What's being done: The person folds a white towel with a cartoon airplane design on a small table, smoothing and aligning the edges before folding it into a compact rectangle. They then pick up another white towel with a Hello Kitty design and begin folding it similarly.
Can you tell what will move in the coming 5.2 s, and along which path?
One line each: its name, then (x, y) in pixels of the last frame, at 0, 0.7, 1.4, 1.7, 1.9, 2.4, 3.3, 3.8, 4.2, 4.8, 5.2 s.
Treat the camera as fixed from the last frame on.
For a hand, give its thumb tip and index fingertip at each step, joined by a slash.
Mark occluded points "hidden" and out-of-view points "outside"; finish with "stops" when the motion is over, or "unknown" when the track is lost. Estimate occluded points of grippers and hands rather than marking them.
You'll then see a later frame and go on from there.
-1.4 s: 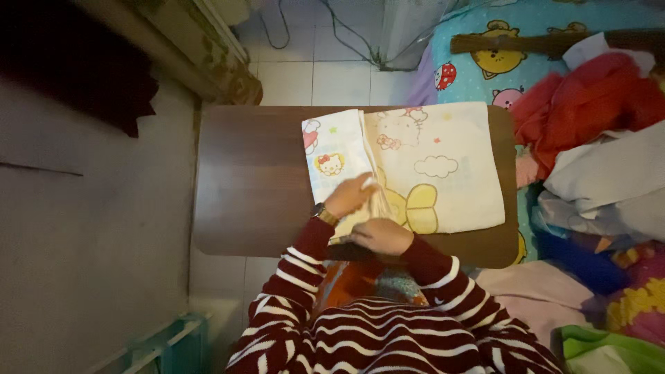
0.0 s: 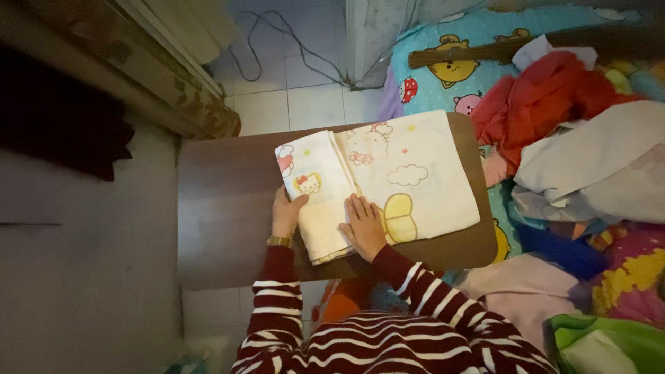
white towel with cartoon airplane and lettering: (376, 185) (389, 188) (356, 191) (351, 189) (353, 188) (362, 183) (356, 181) (381, 178) (402, 178) (413, 178) (418, 174)
left hand: (306, 194)/(292, 179) (368, 178)/(344, 143) (313, 189)/(289, 178) (326, 188)/(310, 178) (317, 182)/(307, 173) (340, 167)/(324, 154) (292, 185)/(271, 173) (363, 177)/(339, 145) (396, 181)/(381, 156) (422, 200)/(406, 168) (427, 198)/(413, 166)
right hand: (342, 226)/(349, 200) (366, 191)/(350, 184) (324, 227)/(340, 201) (316, 231)/(325, 213) (317, 235)/(327, 210) (344, 232)/(349, 205) (329, 225)/(337, 196) (376, 190)/(359, 187) (434, 173)/(428, 162) (443, 181)/(447, 160) (447, 187)/(458, 171)

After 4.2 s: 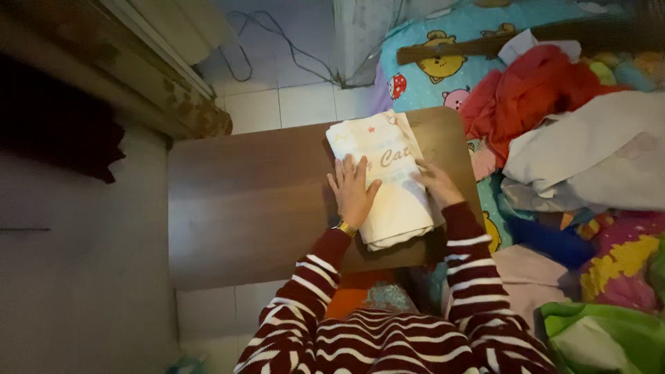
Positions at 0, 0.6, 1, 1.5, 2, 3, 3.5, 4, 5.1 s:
white towel with cartoon airplane and lettering: (387, 179) (398, 177) (403, 174) (427, 165) stops
white Hello Kitty towel: (590, 143) (590, 143) (590, 143) (590, 143) (664, 121) (658, 96) (664, 95) outside (586, 127)
left hand: (380, 182)/(364, 157) (406, 200)/(390, 169) (411, 197)/(397, 166) (427, 193)/(416, 161) (434, 193)/(426, 161) (438, 188)/(430, 156) (436, 189)/(428, 158) (436, 189)/(426, 156) (427, 191)/(434, 171)
right hand: (418, 172)/(412, 162) (428, 180)/(431, 159) (432, 186)/(442, 169) (477, 184)/(496, 174) (508, 165)/(525, 157) (510, 148)/(523, 148) (513, 143)/(528, 143) (476, 134)/(479, 128) (549, 156)/(581, 170)

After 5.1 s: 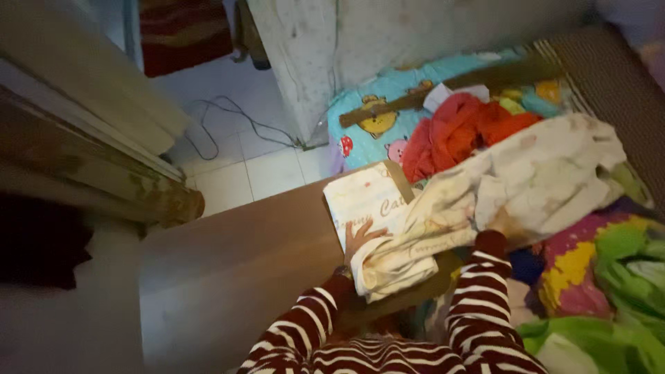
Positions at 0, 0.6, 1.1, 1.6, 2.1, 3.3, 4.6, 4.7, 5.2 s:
white towel with cartoon airplane and lettering: (370, 210) (370, 210) (370, 210) (370, 210) (370, 210) (370, 210) (328, 248) (330, 245) (349, 242)
white Hello Kitty towel: (494, 195) (460, 191) (343, 237) (316, 245) (270, 239) (248, 252) (150, 317) (140, 319) (209, 286)
left hand: (388, 257)/(391, 236) (382, 257)/(383, 238) (354, 251)/(352, 232) (323, 248)/(321, 230) (295, 242)/(292, 223) (208, 274)/(205, 263) (126, 275)/(130, 259) (129, 278)/(133, 261) (248, 306)/(237, 286)
right hand: (493, 199)/(525, 208) (478, 172)/(483, 168) (304, 302)/(303, 296) (280, 315)/(268, 307) (320, 263)/(318, 207) (319, 223)/(312, 205) (299, 233)/(299, 210) (323, 226)/(332, 204) (377, 236)/(387, 218)

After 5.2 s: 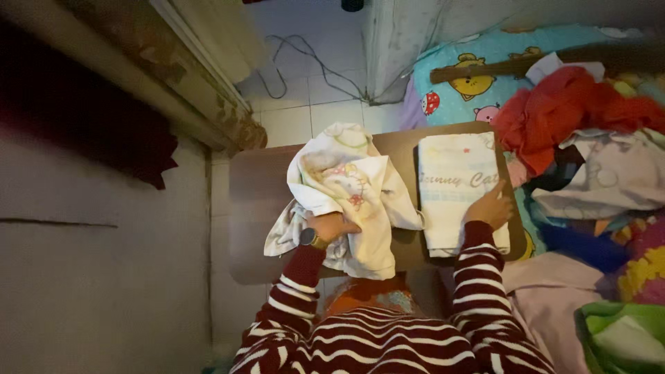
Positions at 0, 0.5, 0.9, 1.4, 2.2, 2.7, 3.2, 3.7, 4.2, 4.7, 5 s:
white towel with cartoon airplane and lettering: (460, 193) (488, 162) stops
white Hello Kitty towel: (345, 197) (348, 187) (351, 181) (349, 169) (349, 172) (350, 169) (353, 147) (338, 160) (344, 161) (349, 160) (350, 159)
left hand: (358, 229)/(344, 209) (357, 204)/(353, 206) (360, 171)/(361, 175) (355, 179)/(352, 176) (347, 182)/(342, 171) (344, 181)/(342, 164) (295, 138)/(307, 125) (346, 159)/(327, 127) (345, 158)/(323, 126) (346, 156)/(330, 134) (344, 153)/(326, 130)
right hand: (489, 194)/(506, 178) (397, 206)/(406, 179) (392, 186)/(389, 183) (397, 175)/(396, 169) (394, 175)/(387, 172) (411, 155)/(403, 156) (438, 127)/(434, 104) (371, 181)/(368, 161) (379, 175)/(376, 158) (397, 158)/(398, 147) (400, 152)/(401, 144)

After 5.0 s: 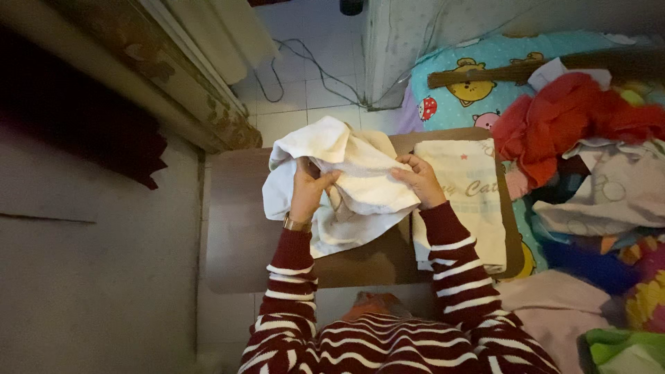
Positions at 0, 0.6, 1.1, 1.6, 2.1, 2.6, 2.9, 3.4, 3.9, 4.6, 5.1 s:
white Hello Kitty towel: (343, 179) (346, 181) (347, 182) (343, 170) (348, 174) (351, 165) (370, 161) (366, 180) (368, 179) (361, 183) (374, 175)
left hand: (337, 173)/(319, 149) (336, 173)/(321, 145) (327, 173)/(312, 151) (283, 168)/(277, 163) (326, 195)/(322, 187) (280, 182)/(282, 169) (291, 186)/(297, 172) (299, 194)/(303, 189) (269, 197)/(262, 190) (358, 198)/(361, 180) (302, 180)/(307, 172)
right hand: (394, 172)/(395, 163) (403, 164)/(404, 157) (414, 155)/(412, 152) (433, 164)/(460, 136) (385, 192)/(390, 180) (424, 154)/(427, 150) (438, 156)/(441, 150) (416, 176)/(420, 176) (466, 161)/(468, 153) (404, 173)/(402, 166) (450, 156)/(455, 161)

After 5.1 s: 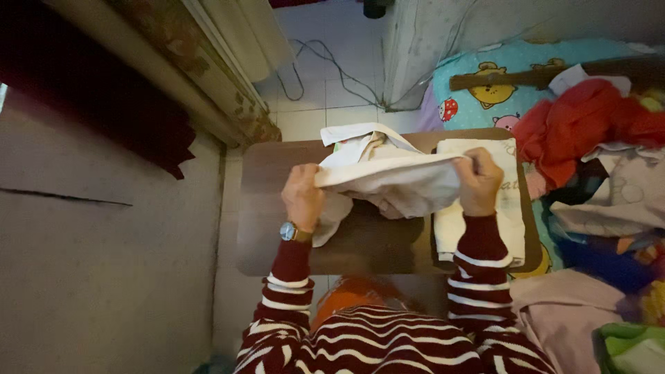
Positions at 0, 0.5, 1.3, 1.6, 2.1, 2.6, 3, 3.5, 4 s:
white Hello Kitty towel: (382, 175) (388, 172) (355, 190) (354, 199) (361, 215) (372, 181) (363, 215) (372, 190) (365, 202)
left hand: (311, 177)/(316, 169) (262, 175)/(261, 168) (216, 163)/(222, 141) (370, 194)/(374, 167) (314, 287)/(324, 278) (333, 206)/(331, 166) (353, 186)/(352, 184) (353, 197)/(356, 190) (355, 182)/(356, 175)
right hand: (459, 159)/(464, 164) (525, 149)/(524, 161) (481, 129)/(479, 139) (375, 176)/(385, 174) (391, 147)/(389, 138) (385, 127)/(373, 115) (387, 196)/(371, 198) (357, 195)/(361, 196) (373, 145)/(378, 147)

